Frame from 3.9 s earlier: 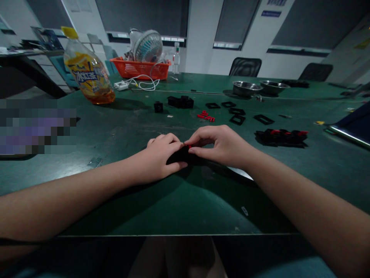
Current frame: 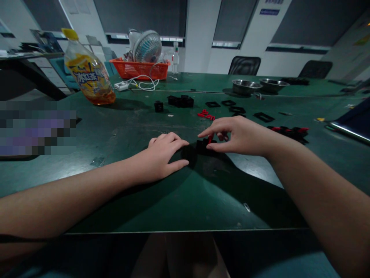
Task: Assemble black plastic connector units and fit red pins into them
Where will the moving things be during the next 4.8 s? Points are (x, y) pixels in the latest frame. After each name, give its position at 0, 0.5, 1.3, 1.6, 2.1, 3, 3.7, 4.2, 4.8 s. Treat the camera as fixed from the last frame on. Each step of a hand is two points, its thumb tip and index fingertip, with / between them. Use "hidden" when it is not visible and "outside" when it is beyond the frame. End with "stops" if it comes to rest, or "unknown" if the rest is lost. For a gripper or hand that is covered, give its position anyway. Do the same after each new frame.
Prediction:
black connector unit with red pins: (205, 144) (219, 137) (243, 133) (248, 133) (256, 131) hidden (270, 129) stops
left hand: (187, 161)/(188, 146) (186, 160)/(188, 146) (184, 154)/(186, 140) (182, 150)/(184, 136) (180, 149)/(183, 136) (176, 142)/(177, 133) (160, 121)/(157, 111) (171, 111)/(167, 101) (160, 111)/(162, 108)
right hand: (209, 147)/(198, 139) (218, 136)/(215, 133) (239, 129)/(243, 130) (243, 129)/(250, 130) (249, 127)/(257, 126) (256, 121)/(255, 116) (233, 131)/(235, 121) (230, 130)/(237, 118) (224, 123)/(228, 113)

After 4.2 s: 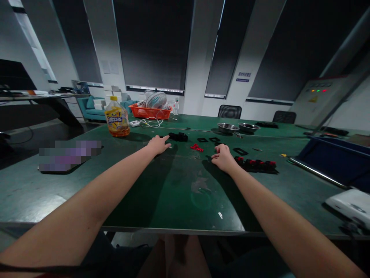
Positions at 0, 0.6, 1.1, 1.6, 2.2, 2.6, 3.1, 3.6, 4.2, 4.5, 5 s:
black connector block: (164, 139) (164, 140) (164, 143) (163, 143) (166, 148) (169, 151) (169, 157) (176, 165) (178, 167) (178, 167) (181, 169)
black rectangular plastic frame: hidden (219, 150) (218, 151) (216, 154) (216, 154) (213, 155) (212, 156) (208, 159) (205, 162) stops
left hand: (171, 144)/(168, 137) (162, 143)/(164, 141) (161, 144)/(163, 142) (162, 145)/(163, 141) (163, 150)/(166, 147) (166, 153)/(169, 150) (167, 160)/(171, 156) (173, 168)/(178, 164) (174, 171)/(185, 168) (175, 171)/(183, 166) (180, 174)/(183, 166)
right hand: (213, 160)/(217, 152) (209, 155)/(212, 148) (209, 156)/(213, 149) (210, 156)/(214, 151) (215, 157)/(212, 155) (215, 158)/(210, 158) (213, 158)/(209, 159) (208, 159)/(206, 160) stops

